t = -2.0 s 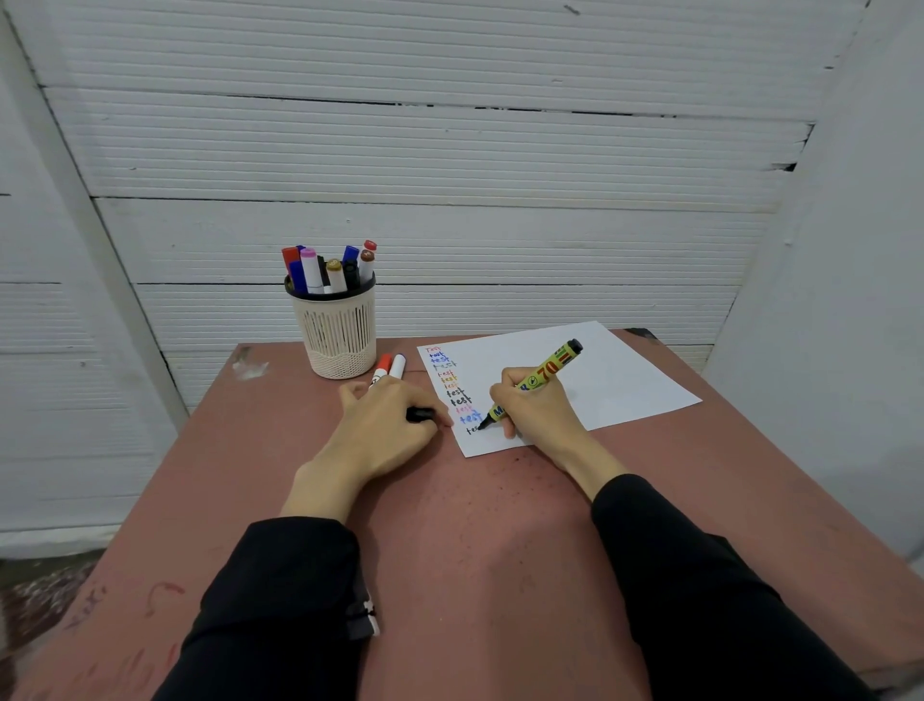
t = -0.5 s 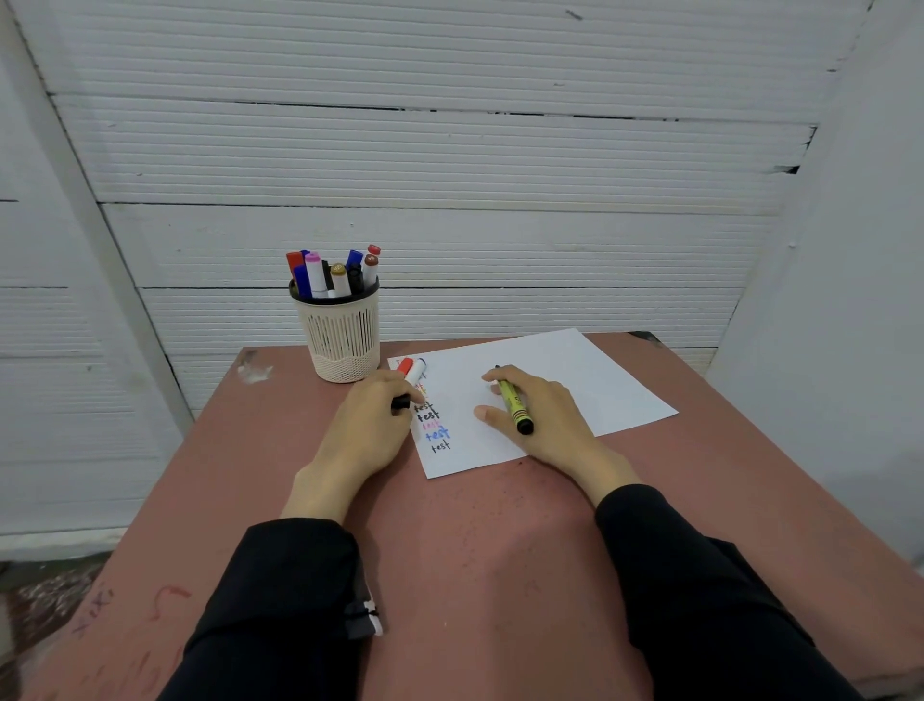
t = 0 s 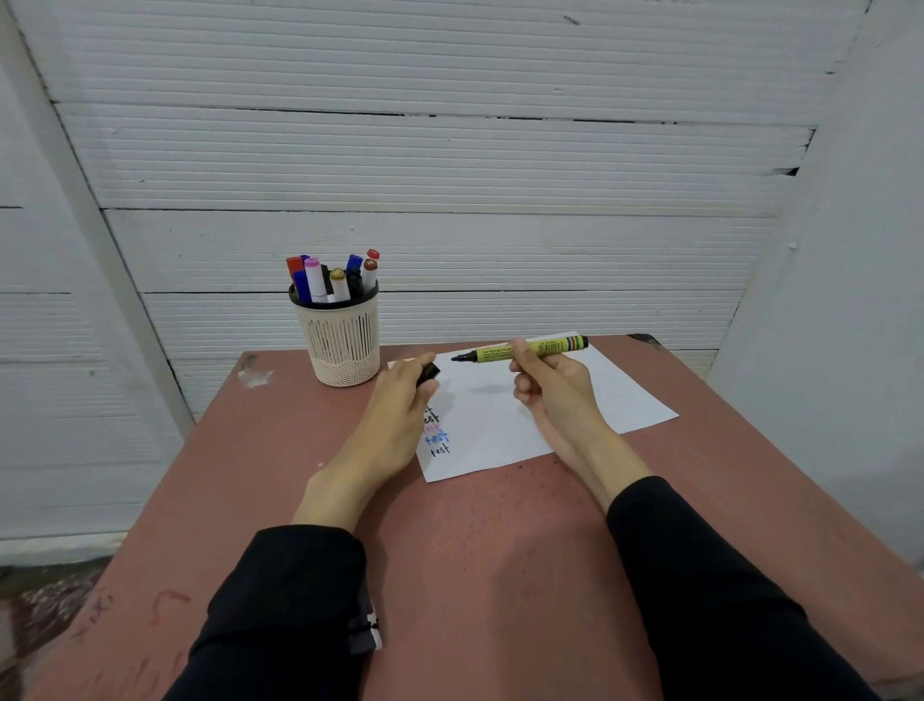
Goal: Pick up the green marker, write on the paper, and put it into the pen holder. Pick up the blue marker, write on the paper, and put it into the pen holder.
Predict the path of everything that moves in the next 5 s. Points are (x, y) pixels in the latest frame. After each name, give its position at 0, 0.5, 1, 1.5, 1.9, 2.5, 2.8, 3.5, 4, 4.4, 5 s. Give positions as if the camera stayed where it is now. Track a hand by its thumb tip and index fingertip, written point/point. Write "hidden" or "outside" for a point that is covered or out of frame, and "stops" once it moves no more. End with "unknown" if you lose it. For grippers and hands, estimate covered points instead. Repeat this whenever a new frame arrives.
green marker: (523, 348) (523, 352) (513, 360) (502, 359) (423, 326) (292, 271) (294, 278) (297, 291) stops
blue marker with white barrel: (394, 391) (394, 391) (394, 391) (394, 391) (394, 391) (394, 391) (394, 391) (396, 411) (510, 383) (492, 402) (487, 400)
black marker cap: (427, 373) (445, 383) (454, 380) (439, 373) (372, 316) (268, 230) hidden hidden hidden hidden hidden
left hand: (432, 379)/(438, 356) (457, 397)/(448, 381) (463, 385)/(465, 379) (450, 365)/(462, 371) (381, 307)/(390, 310) (262, 232)/(262, 191) (311, 290)/(319, 252) (396, 421)/(368, 420) (430, 400)/(428, 402) unknown
right hand: (514, 343)/(511, 357) (512, 340)/(509, 357) (504, 343)/(503, 362) (494, 349)/(488, 363) (501, 372)/(500, 396) (439, 391)/(431, 387) (439, 392)/(432, 387) (486, 402)/(470, 385) (472, 393)/(475, 376) (444, 407)/(486, 414) (429, 395)/(474, 405)

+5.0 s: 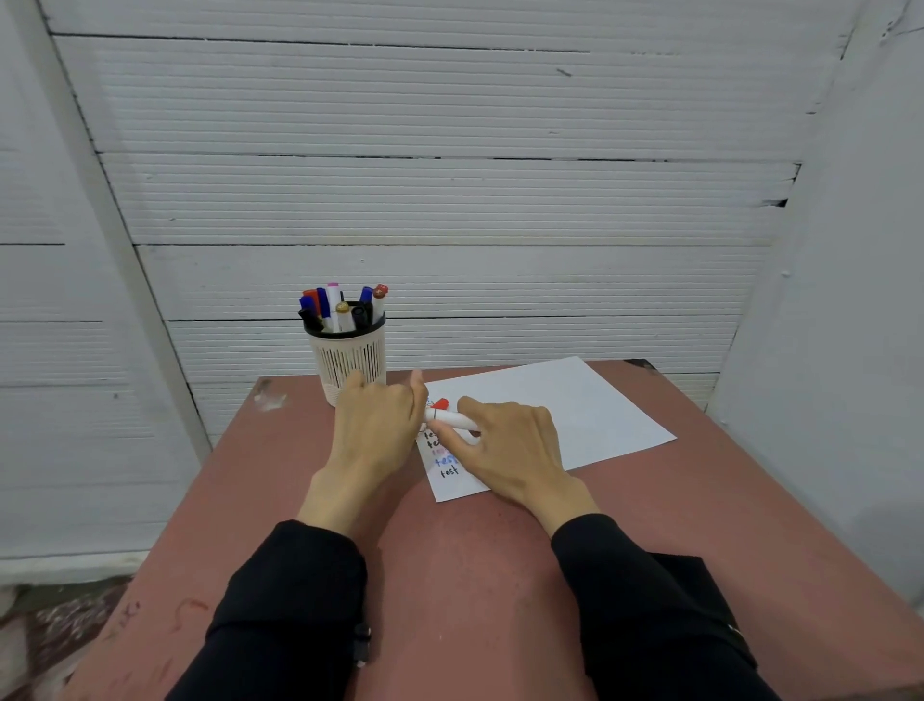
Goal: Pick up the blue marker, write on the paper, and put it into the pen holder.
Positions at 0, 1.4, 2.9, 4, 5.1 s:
blue marker with white barrel: (471, 425) (496, 427) (536, 405) (523, 420) (526, 416)
white marker cap with blue end: hidden (438, 408) (427, 418) (433, 423) (435, 428)
left hand: (380, 444)/(387, 390) (446, 404)/(446, 399) (453, 447)/(427, 429) (461, 455)/(440, 418) (461, 457)/(443, 434)
right hand: (430, 419)/(472, 428) (457, 413)/(482, 408) (517, 381)/(503, 392) (491, 431)/(511, 437) (494, 430)/(507, 440)

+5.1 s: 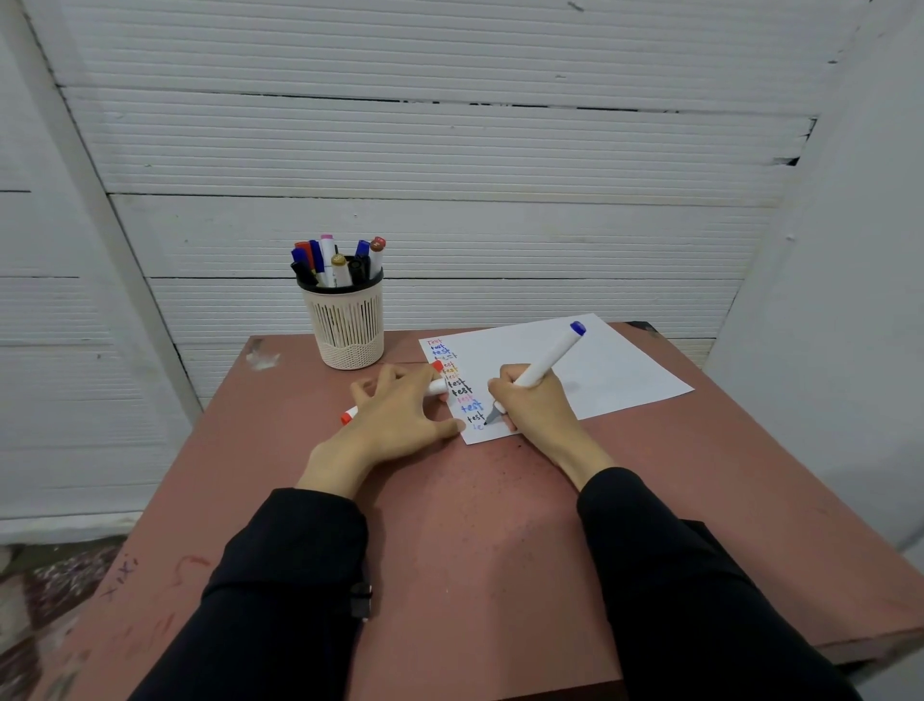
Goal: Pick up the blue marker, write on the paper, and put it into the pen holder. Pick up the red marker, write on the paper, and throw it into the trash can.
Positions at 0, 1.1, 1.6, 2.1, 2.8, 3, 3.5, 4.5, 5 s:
blue marker with white barrel: (537, 371) (552, 366) (532, 351) (513, 354) (512, 353) (495, 349) (285, 263) (318, 272) (318, 272)
red marker with white barrel: (358, 411) (358, 411) (358, 411) (358, 411) (358, 411) (358, 411) (358, 411) (358, 411) (434, 355)
white marker cap with blue end: (436, 387) (437, 390) (438, 364) (449, 368) (453, 360) (450, 344) (244, 248) hidden hidden
red marker cap: (436, 367) (436, 367) (436, 367) (436, 367) (436, 367) (436, 367) (436, 367) (436, 367) (462, 389)
left hand: (463, 417)/(445, 393) (463, 417)/(444, 390) (440, 362)/(449, 364) (461, 374)/(467, 370) (455, 365)/(466, 350) (469, 337)/(465, 337) (259, 244)/(268, 239) (380, 387)/(364, 394) (401, 320)/(404, 339)
right hand: (496, 390)/(510, 400) (506, 373)/(528, 386) (506, 336)/(486, 348) (498, 339)/(499, 355) (493, 340)/(493, 354) (519, 326)/(485, 363) (451, 373)/(444, 374) (485, 375)/(466, 364) (511, 364)/(497, 346)

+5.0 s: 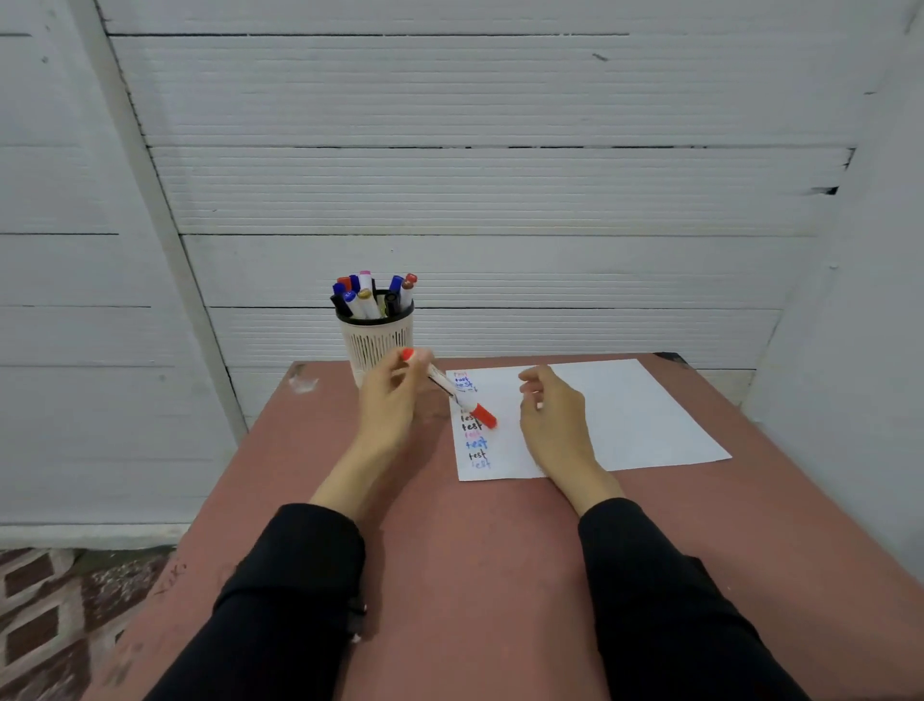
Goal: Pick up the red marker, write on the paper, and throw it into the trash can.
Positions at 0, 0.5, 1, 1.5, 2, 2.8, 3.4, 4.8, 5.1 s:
red marker with white barrel: (449, 387) (484, 354) (517, 365) (493, 399) (545, 389) (547, 392) (536, 404) (552, 397) (517, 406)
white sheet of paper: (575, 418) (575, 418) (575, 418) (575, 418) (575, 418) (568, 396) (562, 394) (562, 394) (540, 415)
red marker cap: (484, 416) (477, 398) (470, 380) (474, 399) (454, 376) (467, 404) (465, 402) (462, 402) (455, 396)
left hand: (431, 350)/(433, 367) (488, 368)/(483, 333) (487, 380)/(482, 372) (464, 366)/(445, 415) (456, 377)/(458, 390) (497, 439)/(469, 413) (490, 436)/(467, 410) (488, 446)/(463, 413) (474, 411)/(456, 408)
right hand: (536, 393)/(522, 375) (554, 367)/(546, 370) (570, 354)/(559, 375) (478, 402)/(481, 393) (554, 373)/(538, 358) (531, 379)/(529, 394) (519, 407)/(531, 427) (533, 382)/(531, 393) (512, 391)/(510, 414)

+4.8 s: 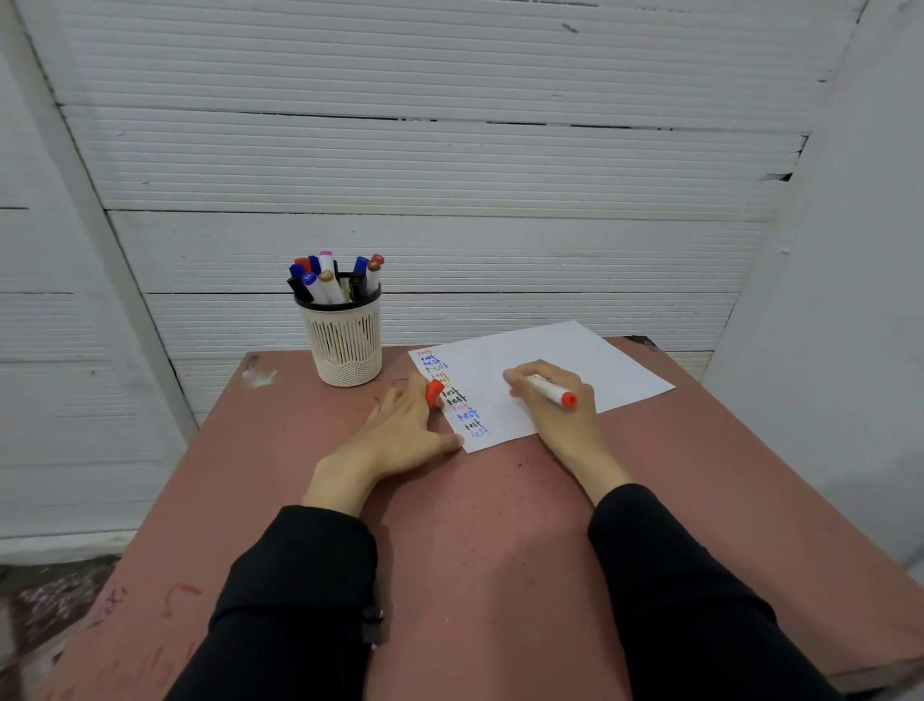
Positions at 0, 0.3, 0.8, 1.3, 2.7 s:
red marker with white barrel: (544, 387) (510, 400) (530, 355) (521, 363) outside
white sheet of paper: (537, 382) (514, 403) (508, 434) stops
red marker cap: (433, 392) (426, 387) (449, 380) (469, 383) outside
left hand: (461, 438)/(434, 404) (447, 402)/(427, 398) (450, 381)/(458, 384) (479, 383)/(472, 384) (877, 510)/(830, 480)
right hand: (509, 369)/(506, 381) (487, 379)/(484, 403) (509, 342)/(504, 372) (506, 345)/(509, 373) outside

